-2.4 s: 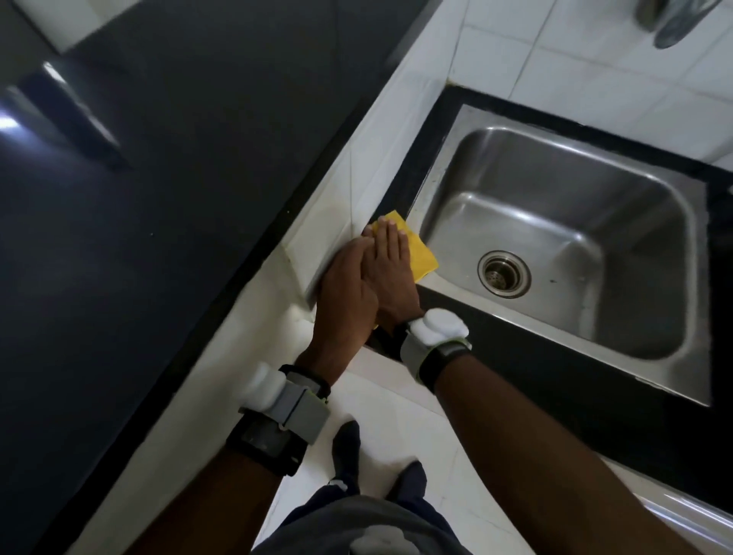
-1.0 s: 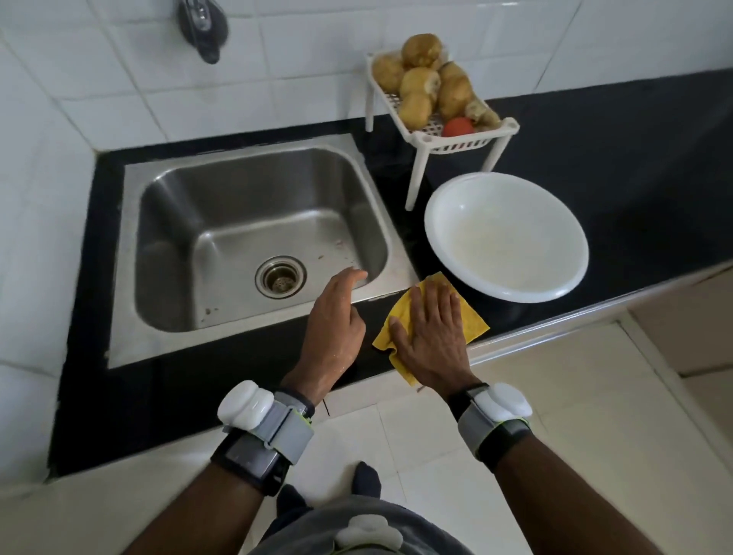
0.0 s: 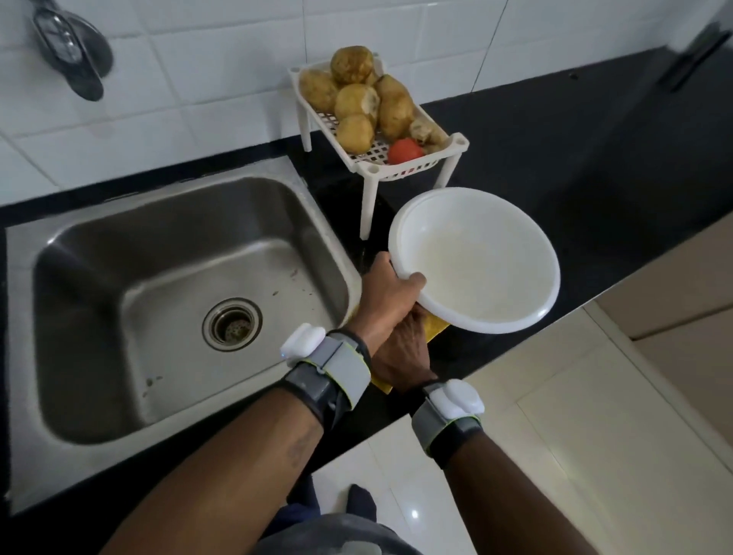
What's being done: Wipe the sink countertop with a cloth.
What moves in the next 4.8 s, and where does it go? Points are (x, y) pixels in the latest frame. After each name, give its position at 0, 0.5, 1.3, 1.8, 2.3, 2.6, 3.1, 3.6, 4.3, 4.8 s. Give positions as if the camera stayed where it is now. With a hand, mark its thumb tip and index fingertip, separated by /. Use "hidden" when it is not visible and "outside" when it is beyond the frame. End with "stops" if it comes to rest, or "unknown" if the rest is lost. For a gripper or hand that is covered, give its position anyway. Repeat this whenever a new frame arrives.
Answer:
yellow cloth: (428, 328) (397, 304) (351, 268) (328, 231) (351, 203) (346, 195) (313, 191) (238, 222) (257, 265) (253, 256)
white plastic bowl: (475, 260) (483, 270) (490, 269) stops
left hand: (423, 277)/(408, 263) (424, 278)/(403, 267) (293, 251)/(295, 244) (280, 189)/(285, 181) (285, 178)/(288, 167) (263, 160)/(267, 148) (259, 178)/(263, 160) (253, 231)/(250, 225) (238, 294)/(242, 279) (263, 248)/(263, 235)

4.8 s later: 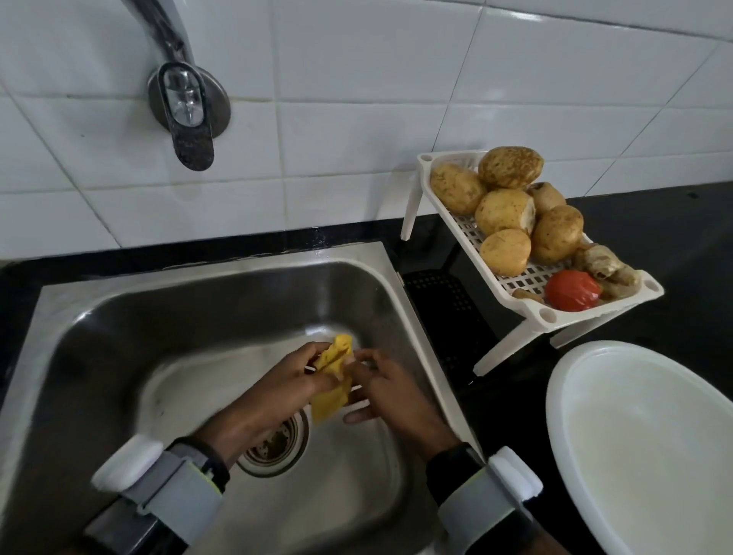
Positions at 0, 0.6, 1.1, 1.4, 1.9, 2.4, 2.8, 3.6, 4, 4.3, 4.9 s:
yellow cloth: (331, 375) (343, 358) (370, 356) (426, 316) (443, 316) (476, 320) (495, 311) (421, 292) (403, 260) (384, 240) (309, 262)
left hand: (350, 372)/(350, 350) (318, 324)/(324, 308) (369, 312)/(381, 291) (403, 303)/(416, 269) (368, 294)/(392, 270) (380, 274)/(403, 255) (381, 252)/(409, 231) (362, 270)/(389, 249) (322, 256)/(349, 231) (287, 249)/(309, 224) (211, 261)/(231, 225)
right hand: (345, 361)/(347, 358) (365, 346)/(356, 357) (400, 338)/(401, 337) (431, 339)/(454, 314) (398, 311)/(434, 291) (421, 289)/(479, 296) (445, 259)/(480, 273) (387, 297)/(391, 269) (362, 264)/(380, 240) (337, 239)/(368, 218) (267, 293)/(283, 233)

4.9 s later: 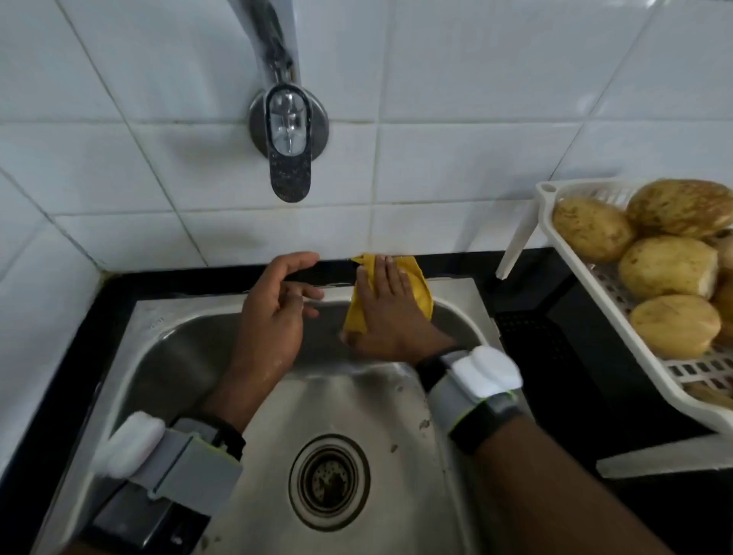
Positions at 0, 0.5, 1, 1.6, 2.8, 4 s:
yellow cloth: (389, 295) (403, 293) (408, 269) (276, 274) (94, 338) outside
left hand: (290, 292)/(317, 257) (296, 295)/(325, 264) (264, 291)/(288, 256) (123, 312)/(132, 267) outside outside/(95, 515)
right hand: (341, 325)/(364, 260) (407, 290)/(406, 278) (361, 269)/(403, 259) (241, 292)/(271, 266) (62, 382)/(55, 333) outside

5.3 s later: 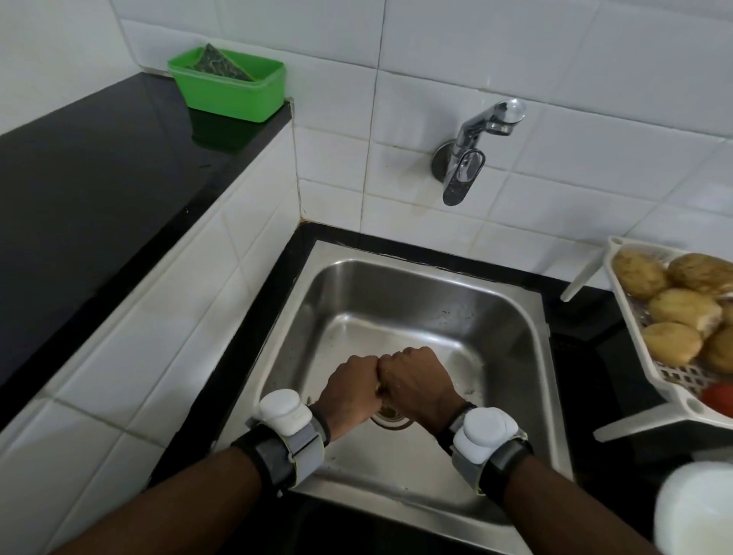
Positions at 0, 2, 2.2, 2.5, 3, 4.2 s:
yellow cloth: (380, 389) (536, 271) (511, 269) (507, 264) (430, 255) (283, 277)
left hand: (377, 381)/(378, 378) (424, 264)/(432, 255) (406, 241)/(414, 230) (388, 237)/(393, 230) (326, 232)/(332, 218) (261, 307)/(272, 285)
right hand: (388, 384)/(397, 384) (532, 287)/(521, 289) (490, 280)/(488, 292) (487, 268)/(511, 270) (386, 255)/(415, 253) (258, 306)/(261, 286)

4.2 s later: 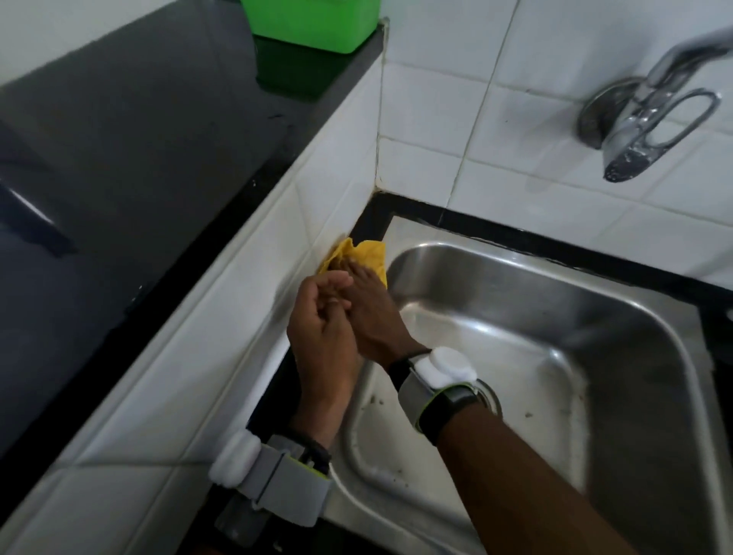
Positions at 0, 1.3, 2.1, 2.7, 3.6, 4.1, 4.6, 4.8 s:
yellow cloth: (357, 262) (308, 521) (432, 554) (560, 528) (545, 465) (546, 443) (545, 415) (556, 399)
left hand: (335, 304)/(352, 279) (283, 393)/(308, 385) (420, 469)/(427, 456) (578, 489)/(543, 481) (499, 422)/(475, 367) (506, 416)/(515, 378) (497, 379)/(512, 355) (509, 365)/(512, 363)
right hand: (329, 298)/(329, 269) (257, 545)/(260, 467) (444, 554)/(427, 500) (591, 499)/(586, 438) (597, 445)/(597, 437) (594, 448)/(601, 411) (616, 409)/(604, 396) (650, 387)/(627, 406)

